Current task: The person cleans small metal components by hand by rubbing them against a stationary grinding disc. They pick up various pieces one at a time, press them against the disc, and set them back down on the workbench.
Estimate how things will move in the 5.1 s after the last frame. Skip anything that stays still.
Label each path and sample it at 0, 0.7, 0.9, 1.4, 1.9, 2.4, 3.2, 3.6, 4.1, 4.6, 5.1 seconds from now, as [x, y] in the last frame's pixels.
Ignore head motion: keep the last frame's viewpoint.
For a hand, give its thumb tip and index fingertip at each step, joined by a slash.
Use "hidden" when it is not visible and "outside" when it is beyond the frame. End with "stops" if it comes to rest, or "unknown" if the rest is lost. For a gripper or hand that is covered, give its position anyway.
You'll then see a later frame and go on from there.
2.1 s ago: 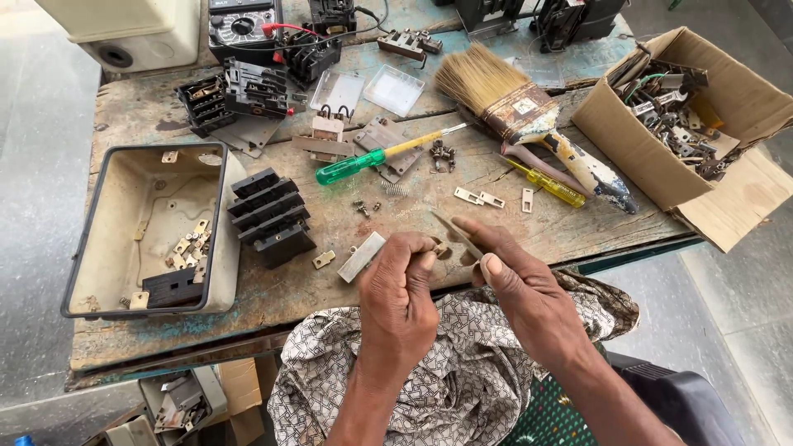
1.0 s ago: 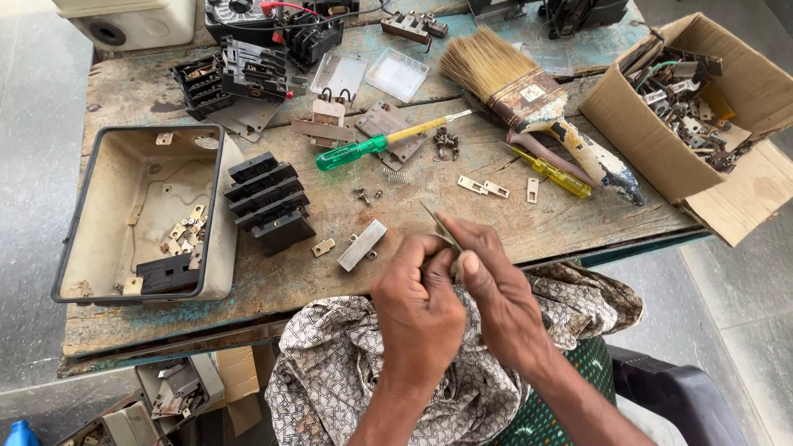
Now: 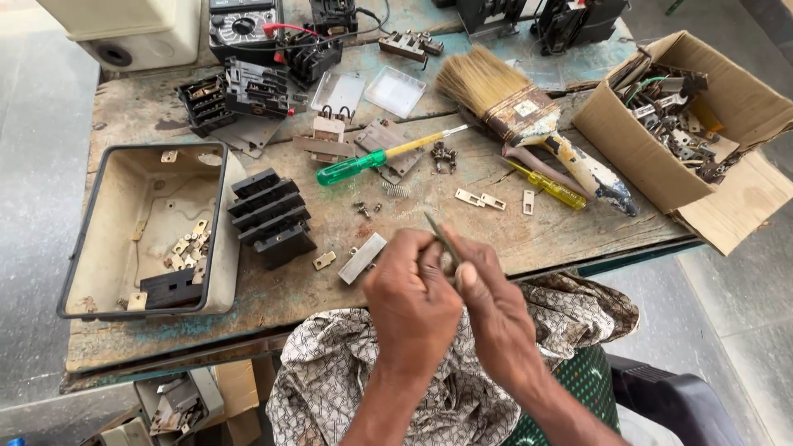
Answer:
broken grinding disc with yellow label: [444, 238] [437, 242] [433, 240] [434, 238] [462, 212] [462, 239] [429, 232] [429, 233] [441, 242] [438, 226] [438, 226]
small brass contact plate: [446, 261] hidden hidden hidden [440, 249] [434, 254] hidden hidden [433, 252] [445, 247] [455, 248]
left hand: [432, 240]/[435, 251] [432, 244]/[440, 252] [440, 248]/[443, 257] [443, 252]/[446, 258] [435, 253]/[442, 251] [432, 258]/[435, 252] [430, 253]/[433, 259] [438, 251]/[444, 261] [429, 256]/[430, 253] [443, 256]/[442, 243] [453, 258]/[456, 238]
right hand: [466, 272]/[445, 235] [459, 272]/[440, 236] [472, 260]/[437, 236] [471, 255]/[435, 230] [494, 240]/[469, 202] [449, 274]/[449, 220] [454, 274]/[441, 221] [462, 263]/[443, 217] [441, 270]/[437, 221] [470, 236]/[455, 238] [470, 235]/[452, 241]

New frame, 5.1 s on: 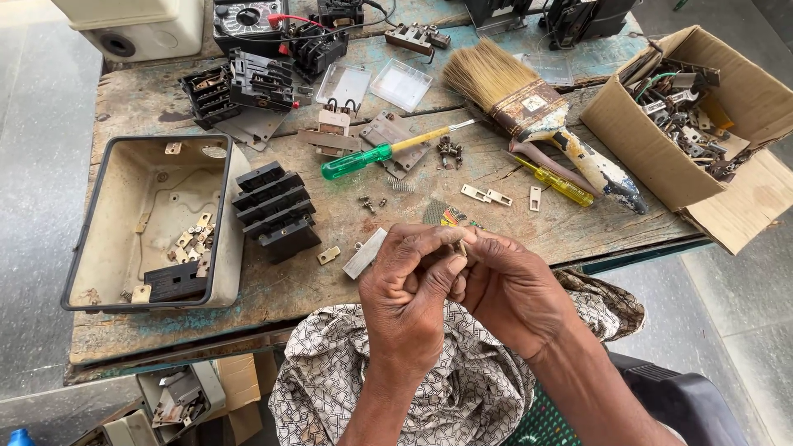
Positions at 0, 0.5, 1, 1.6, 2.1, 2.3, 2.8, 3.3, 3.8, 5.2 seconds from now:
broken grinding disc with yellow label: [449, 217] [449, 217] [444, 236] [423, 231] [426, 227] [420, 230] [422, 222] [426, 230] [433, 232] [438, 226]
small brass contact plate: [461, 248] [496, 214] [465, 239] hidden hidden hidden hidden hidden hidden hidden
left hand: [460, 258]/[462, 238] [431, 254]/[430, 224] [439, 264]/[437, 227] [430, 260]/[416, 200] [430, 256]/[420, 204] [427, 255]/[416, 204] [425, 254]/[416, 203] [427, 254]/[414, 204] [428, 257]/[420, 204] [423, 257]/[410, 203]
right hand: [476, 234]/[458, 240] [505, 223]/[509, 215] [477, 251]/[471, 228] [461, 253]/[453, 239] [457, 254]/[446, 239] [458, 258]/[447, 243] [459, 254]/[438, 234] [458, 259]/[445, 251] [449, 237]/[440, 223] [448, 259]/[441, 249]

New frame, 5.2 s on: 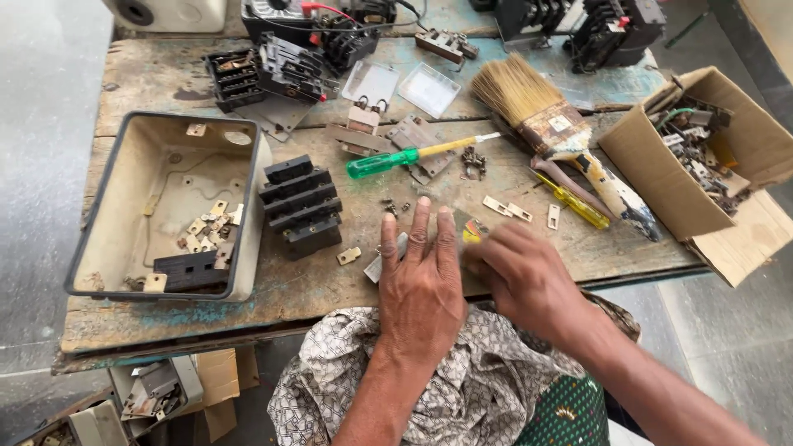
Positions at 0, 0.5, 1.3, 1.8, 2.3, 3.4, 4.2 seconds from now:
broken grinding disc with yellow label: [470, 233] [468, 240] [480, 248] [480, 248] [480, 248] [489, 247] [481, 232]
small brass contact plate: hidden hidden [496, 258] [528, 214] hidden [523, 213] hidden
grey rectangular metal block: [379, 263] [379, 263] [379, 263] [379, 263] [379, 263] [401, 259] [391, 252]
left hand: [445, 262]/[440, 206] [445, 265]/[449, 211] [499, 266]/[499, 241] [428, 263]/[429, 235] [365, 278]/[353, 252] [400, 272]/[379, 264] [398, 274]/[381, 259]
right hand: [470, 265]/[465, 255] [487, 267]/[478, 262] [507, 251]/[481, 242] [522, 227]/[520, 206] [492, 228]/[489, 220] [478, 273]/[511, 241] [497, 239]/[496, 209]

